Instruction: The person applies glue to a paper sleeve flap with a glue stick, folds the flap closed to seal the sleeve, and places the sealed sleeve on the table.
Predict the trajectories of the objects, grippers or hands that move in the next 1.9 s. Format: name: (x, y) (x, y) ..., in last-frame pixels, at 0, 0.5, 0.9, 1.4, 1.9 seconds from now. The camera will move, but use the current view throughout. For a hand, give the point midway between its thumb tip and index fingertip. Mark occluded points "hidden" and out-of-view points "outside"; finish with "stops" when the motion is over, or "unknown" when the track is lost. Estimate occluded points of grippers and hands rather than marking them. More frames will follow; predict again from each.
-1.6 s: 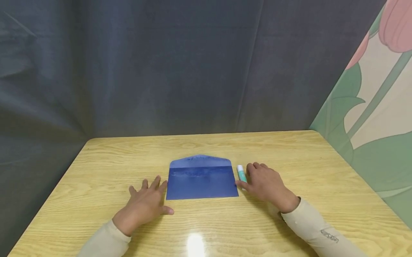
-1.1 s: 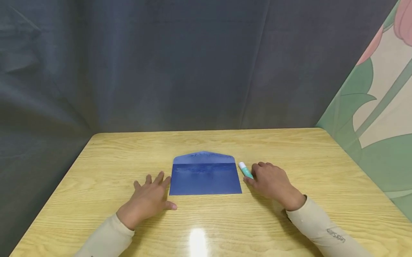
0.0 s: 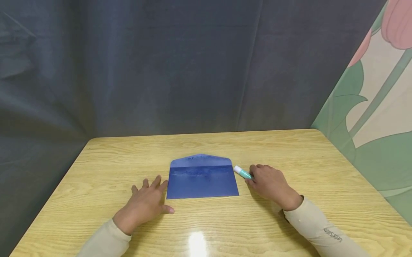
small white glue cap: (237, 169) (236, 169) (236, 168) (234, 172) (231, 175)

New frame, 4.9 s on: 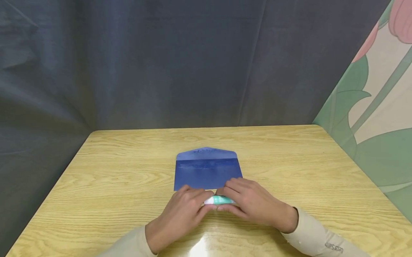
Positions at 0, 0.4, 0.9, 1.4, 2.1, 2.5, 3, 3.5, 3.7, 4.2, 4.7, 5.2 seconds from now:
teal and white glue stick: (220, 200) (220, 199) (219, 199) (220, 199) (220, 199) (220, 198) (221, 197) (227, 192) stops
small white glue cap: (209, 201) (209, 200) (209, 200) (209, 200) (209, 201) (209, 199) (208, 199) (200, 193) stops
left hand: (221, 204) (221, 204) (218, 207) (218, 206) (216, 209) (217, 207) (216, 204) (210, 197) stops
right hand: (222, 203) (223, 201) (225, 202) (225, 202) (225, 203) (224, 202) (227, 200) (232, 196) stops

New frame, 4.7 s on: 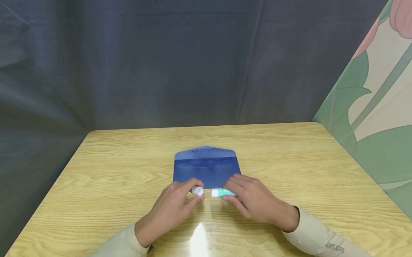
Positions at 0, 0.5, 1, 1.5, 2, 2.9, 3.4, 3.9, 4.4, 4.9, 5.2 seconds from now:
teal and white glue stick: (223, 193) (223, 194) (223, 194) (223, 196) (223, 198) stops
small white glue cap: (198, 191) (198, 193) (187, 183) (165, 167) (163, 166) (160, 173) stops
left hand: (209, 194) (208, 196) (196, 185) (172, 167) (168, 165) (163, 175) (165, 169) stops
right hand: (229, 196) (228, 197) (228, 198) (228, 200) (227, 202) stops

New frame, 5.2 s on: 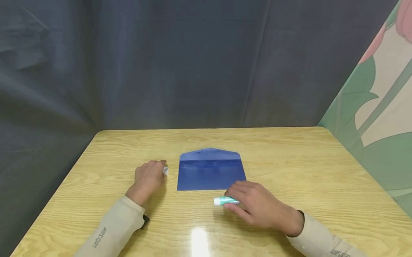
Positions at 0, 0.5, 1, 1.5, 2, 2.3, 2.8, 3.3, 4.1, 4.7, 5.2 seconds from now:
teal and white glue stick: (227, 201) (228, 199) (230, 195) (228, 196) (220, 201) (220, 199) (221, 195) stops
left hand: (167, 169) (169, 168) (168, 167) (215, 187) (226, 201) (226, 200) (223, 197) (222, 196) stops
right hand: (230, 205) (233, 202) (233, 199) (232, 200) (223, 204) (224, 204) (229, 200) (231, 197) (234, 195) stops

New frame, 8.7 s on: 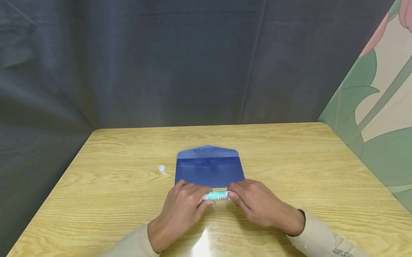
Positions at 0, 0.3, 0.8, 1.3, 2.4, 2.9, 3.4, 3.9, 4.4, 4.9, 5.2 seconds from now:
teal and white glue stick: (217, 196) (216, 195) (217, 194) (217, 194) (221, 195) (222, 197) (223, 201) (225, 203) (227, 206) (233, 194) (237, 188)
left hand: (217, 199) (217, 198) (217, 198) (217, 198) (222, 197) (224, 200) (224, 202) (228, 208) (229, 209) (218, 195) (202, 193)
right hand: (236, 198) (233, 196) (230, 197) (231, 198) (229, 199) (228, 201) (228, 204) (227, 208) (229, 213) (237, 198) (244, 193)

